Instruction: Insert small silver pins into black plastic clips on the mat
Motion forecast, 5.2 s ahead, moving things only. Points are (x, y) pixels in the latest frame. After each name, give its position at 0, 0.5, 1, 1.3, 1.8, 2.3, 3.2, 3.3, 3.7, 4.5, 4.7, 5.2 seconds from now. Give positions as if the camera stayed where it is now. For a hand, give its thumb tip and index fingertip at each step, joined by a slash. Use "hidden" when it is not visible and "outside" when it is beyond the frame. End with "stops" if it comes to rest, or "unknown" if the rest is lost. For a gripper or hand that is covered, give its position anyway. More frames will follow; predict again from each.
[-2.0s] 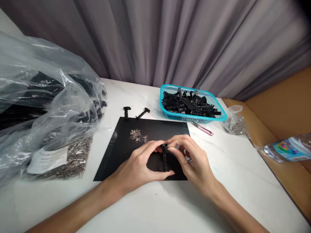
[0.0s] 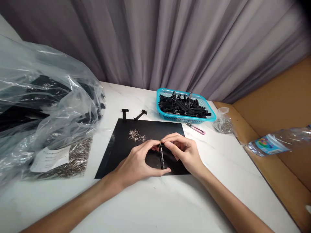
black plastic T-shaped clip: (162, 156) (163, 158) (162, 159) (162, 157) (162, 156) (162, 157) (154, 139) (140, 126) (142, 128) (138, 125) (136, 124) (147, 133)
slim silver metal tool: hidden hidden hidden (182, 147) (170, 144) (167, 145) (186, 136) hidden hidden hidden hidden hidden
left hand: (167, 168)/(163, 146) (167, 170)/(164, 147) (166, 170)/(164, 148) (167, 172)/(164, 148) (168, 170)/(164, 148) (168, 170)/(164, 147) (162, 149)/(155, 133) (150, 132)/(143, 121) (149, 135)/(141, 118) (147, 132)/(137, 116) (146, 129)/(135, 116) (154, 141)/(148, 123)
right hand: (166, 144)/(162, 144) (165, 147)/(165, 145) (162, 148)/(164, 147) (187, 129)/(175, 141) (175, 138)/(173, 143) (172, 143)/(169, 146) (190, 133)/(180, 141) (177, 138)/(169, 145) (147, 154)/(144, 147) (149, 151)/(143, 141) (151, 151)/(145, 141) (162, 143)/(158, 144)

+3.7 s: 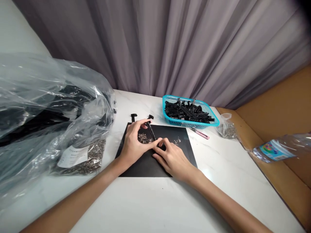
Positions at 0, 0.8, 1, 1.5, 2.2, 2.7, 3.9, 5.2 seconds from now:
black plastic T-shaped clip: (151, 131) (148, 128) (146, 126) (156, 135) (163, 143) (163, 144) (164, 155) (161, 147)
left hand: (158, 137)/(151, 122) (156, 134)/(147, 120) (155, 131)/(145, 119) (162, 143)/(157, 126) (164, 152)/(168, 129) (164, 153)/(169, 132) (168, 162)/(172, 145) (167, 158)/(163, 139)
right hand: (155, 155)/(152, 148) (157, 152)/(151, 142) (159, 152)/(154, 143) (170, 145)/(165, 146) (167, 153)/(166, 153) (167, 157)/(164, 157) (165, 167)/(167, 167) (171, 155)/(169, 158)

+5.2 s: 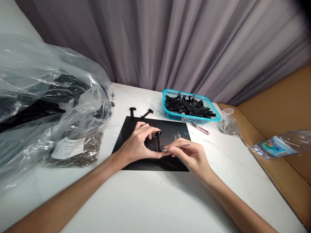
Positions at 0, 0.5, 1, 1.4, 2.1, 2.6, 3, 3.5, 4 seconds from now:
black plastic T-shaped clip: (147, 113) (147, 113) (147, 113) (147, 113) (147, 113) (141, 112) (149, 119) (158, 139) (161, 143)
slim silver metal tool: (167, 150) (166, 152) (190, 136) hidden hidden hidden hidden (176, 145) (184, 143)
left hand: (165, 152)/(161, 133) (163, 152)/(160, 135) (165, 152)/(161, 134) (166, 153)/(163, 135) (145, 125)/(145, 118) (138, 117)/(142, 115) (147, 125)/(151, 122) (159, 148)/(165, 131) (160, 152)/(167, 133)
right hand: (170, 149)/(166, 152) (169, 151)/(164, 153) (187, 133)/(179, 140) (165, 142)/(162, 140) (196, 100)/(196, 99) (157, 140)/(153, 133) (158, 139)/(154, 138) (173, 141)/(168, 142) (177, 141)/(173, 141)

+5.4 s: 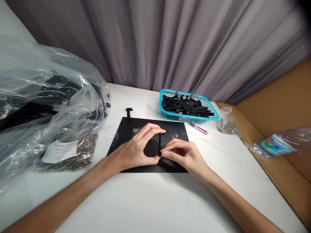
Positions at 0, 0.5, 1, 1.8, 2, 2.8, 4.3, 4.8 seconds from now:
black plastic T-shaped clip: (160, 144) (160, 145) (162, 149) (159, 142) (159, 141) (157, 143) (161, 144) (167, 149)
slim silver metal tool: hidden hidden hidden (177, 152) (172, 148) (168, 152) (187, 137) hidden
left hand: (156, 153)/(166, 133) (157, 153)/(166, 134) (157, 153)/(169, 138) (162, 154)/(164, 133) (162, 154)/(164, 132) (159, 153)/(162, 132) (165, 156)/(164, 135) (169, 161)/(168, 137)
right hand: (163, 154)/(162, 154) (164, 156)/(161, 159) (162, 159)/(166, 159) (179, 137)/(171, 151) (176, 139)/(170, 148) (172, 147)/(161, 153) (180, 135)/(176, 135) (175, 138)/(172, 138)

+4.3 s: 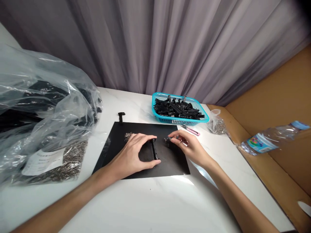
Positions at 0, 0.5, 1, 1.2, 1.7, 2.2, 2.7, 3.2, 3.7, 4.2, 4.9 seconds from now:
black plastic T-shaped clip: (154, 150) (159, 154) (160, 155) (161, 153) (161, 154) (160, 153) (160, 153) stops
slim silver metal tool: (179, 141) hidden hidden hidden (177, 155) (174, 158) (175, 158) (173, 162) (181, 137) (167, 143) (166, 143)
left hand: (158, 161)/(157, 140) (162, 166)/(161, 141) (163, 166)/(161, 142) (164, 166)/(162, 140) (164, 166)/(160, 142) (163, 164)/(161, 142) (162, 163)/(162, 141) (160, 163)/(161, 141) (160, 164)/(160, 144) stops
right hand: (172, 139)/(169, 139) (167, 143)/(165, 142) (167, 143)/(165, 142) (167, 143)/(164, 142) (165, 144)/(160, 142) (165, 145)/(159, 143) (166, 143)/(162, 144) (165, 147)/(157, 145) (184, 131)/(171, 135) (172, 137)/(166, 143) (171, 136)/(165, 143)

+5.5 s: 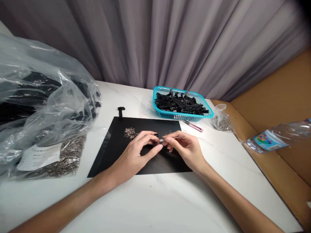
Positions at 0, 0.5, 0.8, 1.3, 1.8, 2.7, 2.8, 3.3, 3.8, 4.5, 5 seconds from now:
black plastic T-shaped clip: (156, 140) (156, 141) (159, 143) (159, 144) (160, 149) (161, 148) (161, 148) (159, 149) (161, 150) (162, 150) (164, 152)
left hand: (160, 147)/(159, 145) (158, 144)/(158, 149) (159, 147)/(160, 151) (163, 159)/(163, 140) (165, 163)/(161, 142) (166, 161)/(161, 141) (166, 160)/(162, 141) (165, 162)/(162, 142) (166, 163)/(164, 142) (166, 162)/(164, 143) (166, 162)/(166, 144)
right hand: (167, 139)/(164, 140) (172, 134)/(167, 141) (161, 143)/(161, 147) (170, 135)/(170, 137) (165, 138)/(164, 140) (162, 139)/(158, 140) (162, 140)/(158, 140) (162, 143)/(158, 143) (164, 144)/(160, 144) (164, 141)/(162, 142) (169, 143)/(165, 145)

